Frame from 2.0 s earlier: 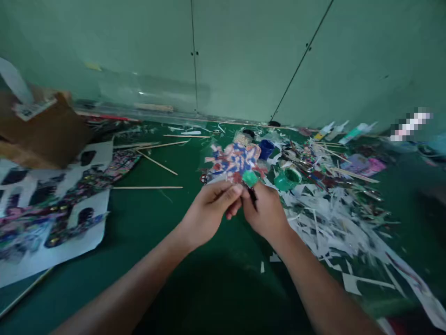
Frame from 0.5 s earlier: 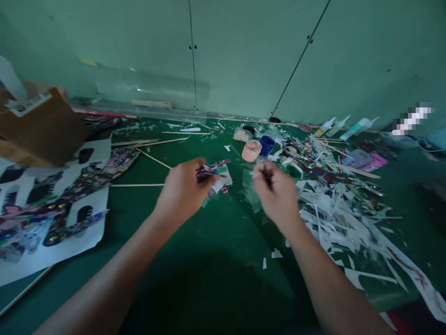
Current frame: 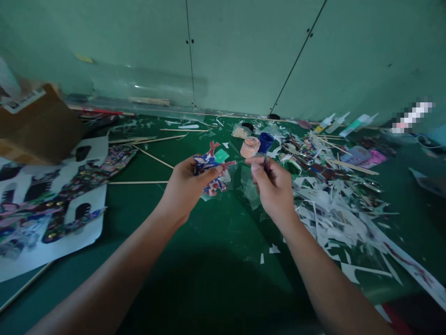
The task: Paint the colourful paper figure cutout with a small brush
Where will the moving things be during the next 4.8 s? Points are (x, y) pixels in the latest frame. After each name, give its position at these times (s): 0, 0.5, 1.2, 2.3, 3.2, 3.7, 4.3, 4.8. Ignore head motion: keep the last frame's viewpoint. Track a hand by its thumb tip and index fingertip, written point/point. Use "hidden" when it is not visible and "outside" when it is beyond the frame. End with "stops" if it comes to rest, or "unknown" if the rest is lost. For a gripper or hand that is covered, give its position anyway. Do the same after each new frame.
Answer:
colourful paper figure cutout with clear film: (211, 164) (236, 158) (209, 160) (216, 169) (220, 166) (224, 162) (215, 162) (217, 163)
slim dark pink craft knife: (266, 166) (257, 192) hidden hidden hidden hidden hidden hidden
left hand: (226, 167)/(219, 165) (237, 183)/(241, 175) (230, 170)/(230, 179) (236, 175)/(239, 188) (234, 173)/(237, 184) (235, 175)/(234, 192) (231, 175)/(230, 196) (234, 174)/(233, 193)
right hand: (252, 165)/(245, 164) (255, 161)/(255, 171) (241, 185)/(228, 174) (251, 176)/(244, 162) (242, 171)/(245, 182) (258, 164)/(252, 170) (241, 186)/(228, 173) (237, 186)/(230, 173)

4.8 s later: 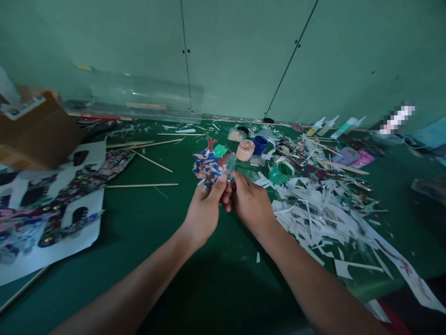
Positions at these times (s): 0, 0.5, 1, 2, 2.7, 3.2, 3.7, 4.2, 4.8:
colourful paper figure cutout with clear film: (213, 165) (212, 167) (219, 176) (220, 208) (223, 209) (227, 212) (224, 207) (221, 204) (229, 205)
slim dark pink craft knife: hidden hidden hidden hidden hidden hidden (256, 179) (253, 181) (247, 174)
left hand: (229, 175)/(229, 193) (226, 174)/(226, 195) (236, 183)/(239, 202) (228, 182)/(226, 188) (232, 191)/(230, 193) (235, 190)/(234, 194) (229, 188)/(228, 191) (227, 184)/(223, 187) (229, 176)/(229, 187)
right hand: (233, 187)/(226, 174) (231, 187)/(225, 176) (237, 182)/(235, 174) (235, 192)/(229, 196) (238, 192)/(233, 188) (247, 176)/(240, 178) (236, 181)/(233, 186) (235, 182)/(231, 183) (234, 178)/(233, 181)

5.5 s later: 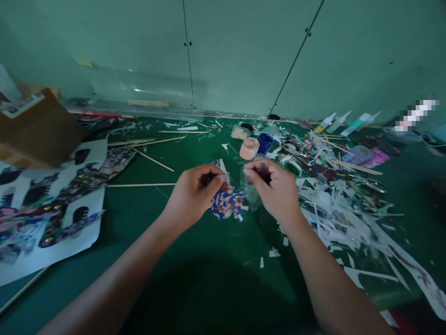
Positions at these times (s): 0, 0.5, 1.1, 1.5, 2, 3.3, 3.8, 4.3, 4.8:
colourful paper figure cutout with clear film: (227, 200) (235, 217) (234, 226) (230, 225) (228, 225) (223, 217) (223, 219) stops
left hand: (228, 177)/(227, 185) (237, 182)/(236, 194) (236, 181)/(236, 201) (235, 182)/(235, 204) (234, 181)/(232, 202) (233, 184)/(234, 196) stops
right hand: (246, 171)/(244, 171) (245, 175)/(238, 184) (241, 179)/(240, 189) (239, 182)/(240, 193) (239, 186)/(241, 195) (242, 175)/(236, 187) (240, 178)/(232, 189) stops

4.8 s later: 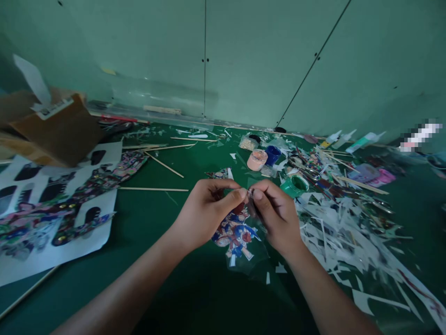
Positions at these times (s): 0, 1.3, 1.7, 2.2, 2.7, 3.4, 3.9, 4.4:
colourful paper figure cutout with clear film: (236, 231) (235, 233) (235, 233) (235, 232) (234, 206) (252, 177) (220, 169) (227, 173)
slim dark pink craft knife: hidden hidden hidden hidden (265, 206) (264, 211) (247, 199) (253, 201)
left hand: (246, 196)/(249, 207) (245, 196)/(243, 210) (246, 196)/(245, 211) (247, 193)/(243, 209) (245, 189)/(242, 185) (265, 237)/(260, 193) (229, 179)/(234, 191) (237, 185)/(237, 200)
right hand: (256, 190)/(247, 203) (253, 192)/(248, 202) (256, 193)/(249, 202) (254, 195)/(250, 206) (254, 184)/(257, 192) (265, 176)/(266, 190) (242, 196)/(235, 193) (239, 199)/(232, 190)

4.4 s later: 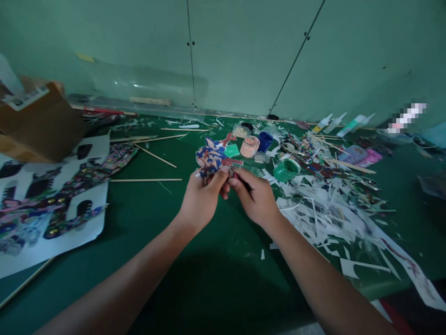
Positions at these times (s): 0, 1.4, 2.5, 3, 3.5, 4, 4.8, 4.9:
colourful paper figure cutout with clear film: (217, 157) (214, 158) (216, 157) (223, 158) (232, 167) (239, 197) (227, 205) (227, 206)
slim dark pink craft knife: (244, 183) hidden hidden hidden (265, 179) (257, 168) hidden hidden
left hand: (227, 168)/(228, 183) (225, 169)/(225, 179) (225, 169)/(220, 188) (226, 164)/(229, 181) (247, 184)/(242, 171) (247, 186)/(241, 185) (236, 172)/(234, 185) (237, 172)/(235, 185)
right hand: (230, 182)/(223, 175) (230, 180)/(222, 168) (229, 178)/(220, 186) (236, 173)/(235, 182) (258, 157)/(256, 170) (245, 168)/(250, 183) (244, 172)/(241, 184) (244, 172)/(240, 184)

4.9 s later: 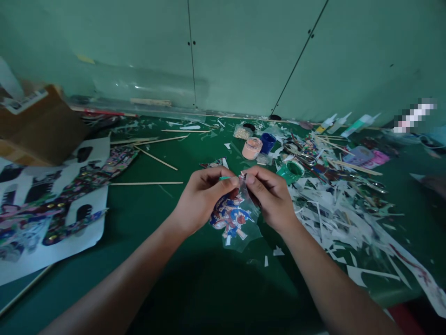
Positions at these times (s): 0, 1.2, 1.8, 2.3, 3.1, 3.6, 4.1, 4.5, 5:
right hand: (247, 177)/(243, 189) (250, 181)/(244, 190) (249, 182)/(242, 190) (250, 182)/(244, 191) (247, 182)/(244, 194) (243, 181)/(243, 194) (246, 183)/(242, 194) (245, 183)/(245, 197) (243, 184)/(246, 199)

